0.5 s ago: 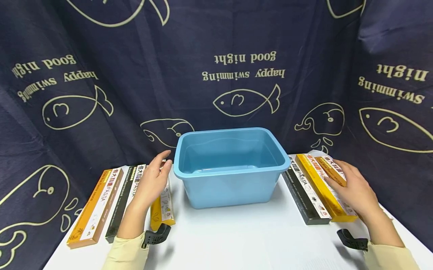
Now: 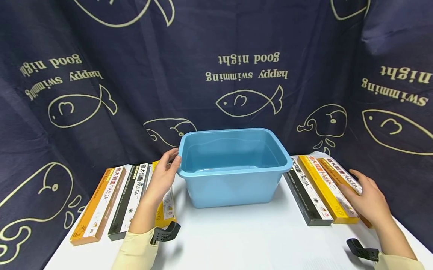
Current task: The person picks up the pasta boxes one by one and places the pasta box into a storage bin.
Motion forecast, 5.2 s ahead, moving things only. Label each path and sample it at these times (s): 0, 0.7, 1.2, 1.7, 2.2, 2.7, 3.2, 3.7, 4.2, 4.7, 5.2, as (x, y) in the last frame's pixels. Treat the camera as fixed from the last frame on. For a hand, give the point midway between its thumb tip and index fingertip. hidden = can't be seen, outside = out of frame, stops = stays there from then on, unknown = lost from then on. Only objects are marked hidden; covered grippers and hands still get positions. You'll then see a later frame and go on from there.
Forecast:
orange and white pasta box: (346, 181) (346, 181) (349, 186) (348, 183) (349, 182) (351, 182) (355, 179) (359, 178) (359, 178) (361, 177) (362, 171)
right hand: (350, 178) (367, 189) (373, 198) (371, 206) (374, 208) (379, 201) (382, 193) (392, 189) (390, 185) (392, 186) (398, 184)

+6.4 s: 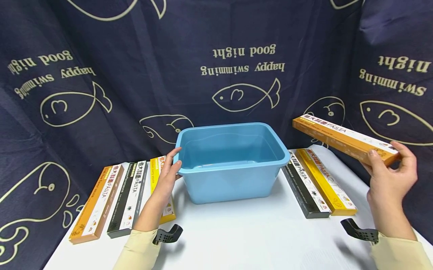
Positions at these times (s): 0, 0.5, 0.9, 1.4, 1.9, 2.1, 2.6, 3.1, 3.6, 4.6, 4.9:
orange and white pasta box: (342, 138) (330, 130) (320, 130) (300, 133) (289, 135) (286, 136) (276, 139) (267, 146) (261, 148) (251, 153) (250, 154)
right hand: (383, 147) (375, 138) (366, 136) (349, 134) (335, 133) (331, 132) (318, 130) (305, 131) (296, 133) (280, 137) (278, 137)

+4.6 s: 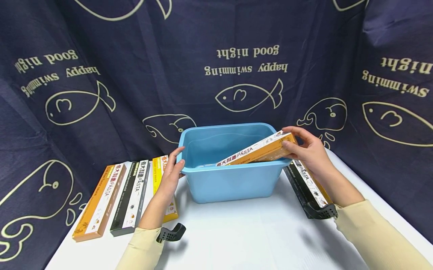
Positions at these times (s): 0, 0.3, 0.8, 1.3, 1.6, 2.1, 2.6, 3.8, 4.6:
orange and white pasta box: (254, 153) (253, 154) (251, 157) (252, 157) (250, 158) (242, 159) (240, 160) hidden hidden
right hand: (283, 137) (280, 137) (274, 139) (273, 142) (271, 141) (262, 147) (262, 150) (262, 151) (268, 149)

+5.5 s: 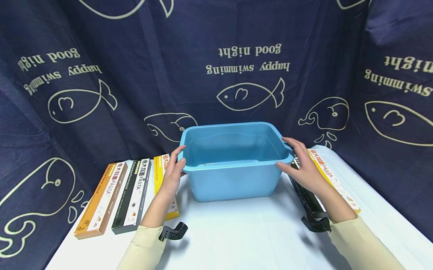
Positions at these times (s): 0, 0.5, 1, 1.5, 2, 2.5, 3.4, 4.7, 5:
right hand: (282, 151) (294, 156) (312, 163) (325, 170) (332, 178) (337, 182) (340, 194) (344, 196) (346, 197)

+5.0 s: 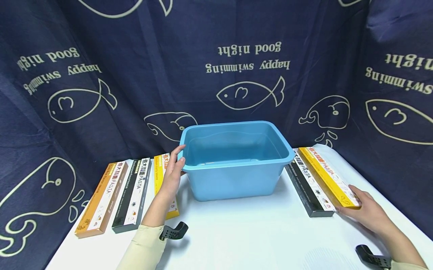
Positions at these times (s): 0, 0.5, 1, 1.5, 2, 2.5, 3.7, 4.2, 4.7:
yellow and white pasta box: (327, 175) (330, 174) (332, 173) (333, 172) (334, 171) (336, 171) (339, 170) (345, 163) (343, 155)
right hand: (346, 196) (354, 189) (360, 186) (359, 185) (358, 186) (365, 184) (371, 178) (377, 173) (379, 165)

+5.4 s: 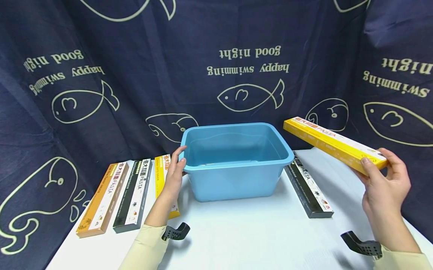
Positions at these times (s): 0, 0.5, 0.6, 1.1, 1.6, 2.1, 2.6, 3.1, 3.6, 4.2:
yellow and white pasta box: (332, 143) (325, 138) (323, 136) (309, 134) (299, 133) (286, 137) (276, 138) (269, 141) (263, 143) (258, 145)
right hand: (374, 153) (369, 146) (368, 145) (354, 140) (344, 137) (330, 135) (317, 134) (306, 134) (299, 133) (291, 133)

